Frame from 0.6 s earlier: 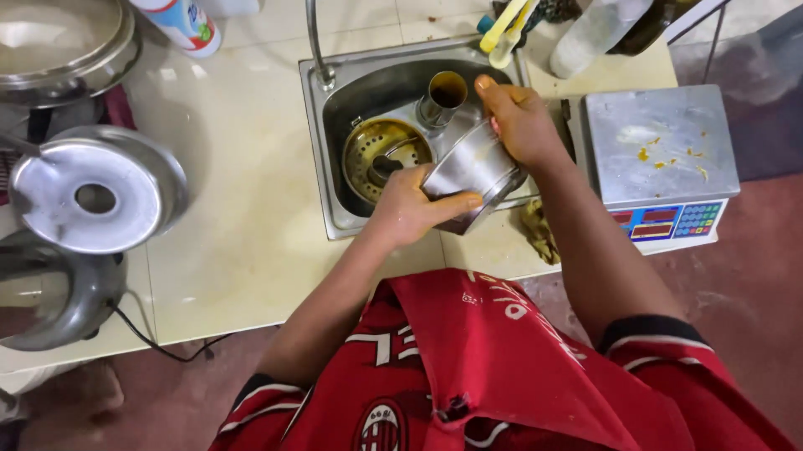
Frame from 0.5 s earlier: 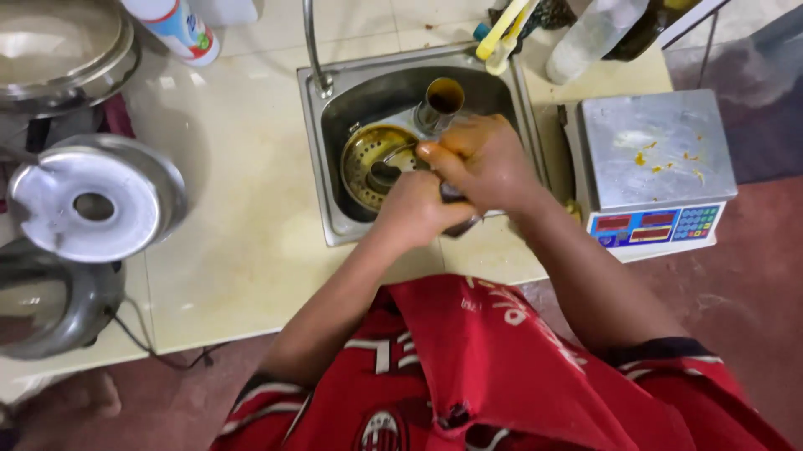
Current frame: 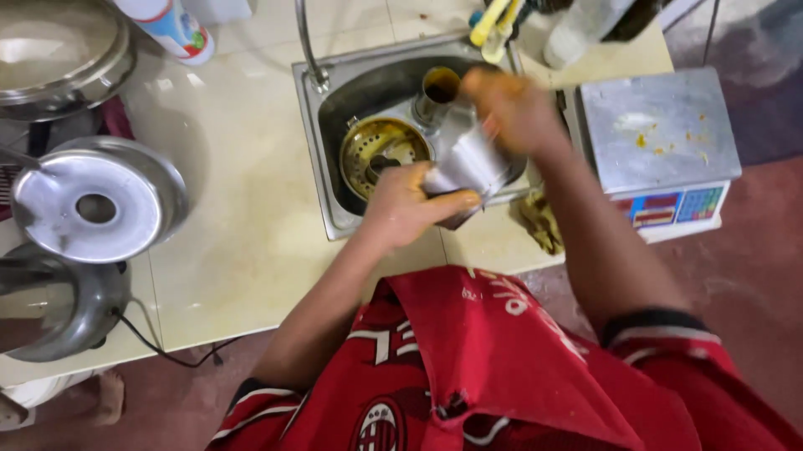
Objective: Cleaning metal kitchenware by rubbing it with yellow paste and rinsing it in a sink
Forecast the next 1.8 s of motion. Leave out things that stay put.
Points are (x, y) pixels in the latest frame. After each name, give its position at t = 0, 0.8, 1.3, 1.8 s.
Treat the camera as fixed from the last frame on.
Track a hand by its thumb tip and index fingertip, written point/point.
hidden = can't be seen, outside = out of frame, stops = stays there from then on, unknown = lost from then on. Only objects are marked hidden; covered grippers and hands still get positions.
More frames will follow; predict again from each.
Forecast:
stainless steel bowl: (469, 173) (452, 186) (426, 205) (455, 185)
left hand: (474, 200)/(457, 191) (461, 214)/(438, 210) (445, 220)/(419, 224) (457, 204)/(434, 206)
right hand: (474, 78)/(488, 120) (455, 89)/(470, 122) (394, 143)/(428, 169) (457, 101)/(469, 125)

